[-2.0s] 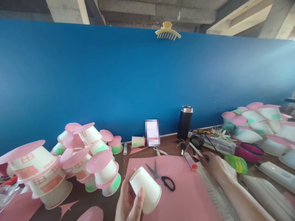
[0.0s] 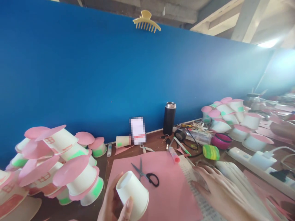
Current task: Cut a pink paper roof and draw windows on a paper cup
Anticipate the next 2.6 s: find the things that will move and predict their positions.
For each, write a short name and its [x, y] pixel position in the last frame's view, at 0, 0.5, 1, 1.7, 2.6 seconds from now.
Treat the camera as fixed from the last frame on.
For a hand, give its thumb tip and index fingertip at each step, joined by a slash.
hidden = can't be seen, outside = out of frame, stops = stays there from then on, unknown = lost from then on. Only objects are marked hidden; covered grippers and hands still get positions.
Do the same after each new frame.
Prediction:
white paper cup: hidden [132, 196] [133, 194] [126, 190] [123, 191]
white marker with pink end: hidden hidden hidden [193, 107] [173, 185]
right hand: [198, 180]/[193, 171] [185, 153]/[186, 153] [184, 149]/[183, 148] [189, 129]/[188, 128] [154, 174]/[150, 174]

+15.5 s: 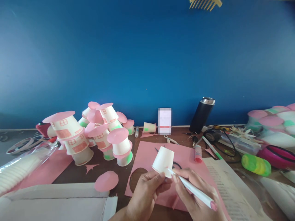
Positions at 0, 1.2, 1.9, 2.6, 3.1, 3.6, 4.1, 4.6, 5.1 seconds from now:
left hand: [165, 173]/[170, 176] [164, 171]/[170, 175] [162, 169]/[168, 176] [162, 170]/[168, 176] [159, 166]/[163, 169] [160, 167]/[166, 171] stops
right hand: [177, 180]/[173, 175] [176, 182]/[172, 177] [174, 183]/[171, 178] [173, 185]/[170, 181] [179, 179]/[176, 174] stops

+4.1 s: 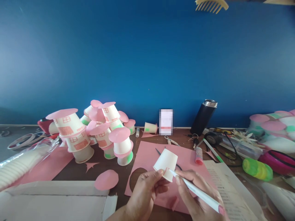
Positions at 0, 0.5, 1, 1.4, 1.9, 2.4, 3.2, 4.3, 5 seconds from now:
left hand: [161, 169]/[168, 174] [162, 169]/[169, 174] [161, 169]/[168, 173] [161, 170]/[168, 173] [161, 169]/[166, 171] [159, 169]/[164, 170] [158, 168]/[161, 170] [156, 168]/[157, 169] [156, 168]/[157, 169]

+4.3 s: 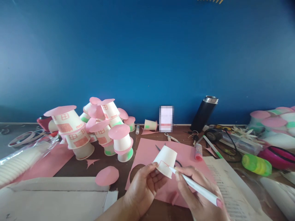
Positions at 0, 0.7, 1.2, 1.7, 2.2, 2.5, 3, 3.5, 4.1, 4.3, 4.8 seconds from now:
white paper cup: [165, 161] [165, 161] [165, 161] [165, 161] [165, 161] [166, 160] [172, 167] [170, 165] [166, 163] stops
white marker with pink end: [196, 187] [196, 187] [196, 187] [197, 187] [198, 187] [214, 186] [195, 167] [191, 164] [205, 190] [200, 189] [198, 189]
left hand: [156, 164]/[157, 165] [156, 164]/[157, 165] [156, 164]/[157, 166] [156, 164]/[156, 165] [156, 163]/[156, 165] [155, 162]/[155, 164] [160, 166]/[165, 168] [167, 172]/[170, 171] [161, 167]/[162, 168] [162, 167]/[164, 170] [166, 168]/[170, 170]
right hand: [179, 177]/[176, 174] [178, 177]/[176, 173] [179, 178]/[177, 174] [180, 178]/[178, 174] [180, 178]/[177, 175] [194, 168]/[190, 157] [182, 160]/[177, 148] [184, 158]/[182, 151] [185, 177]/[180, 168] [180, 179]/[178, 173] [179, 179]/[177, 176]

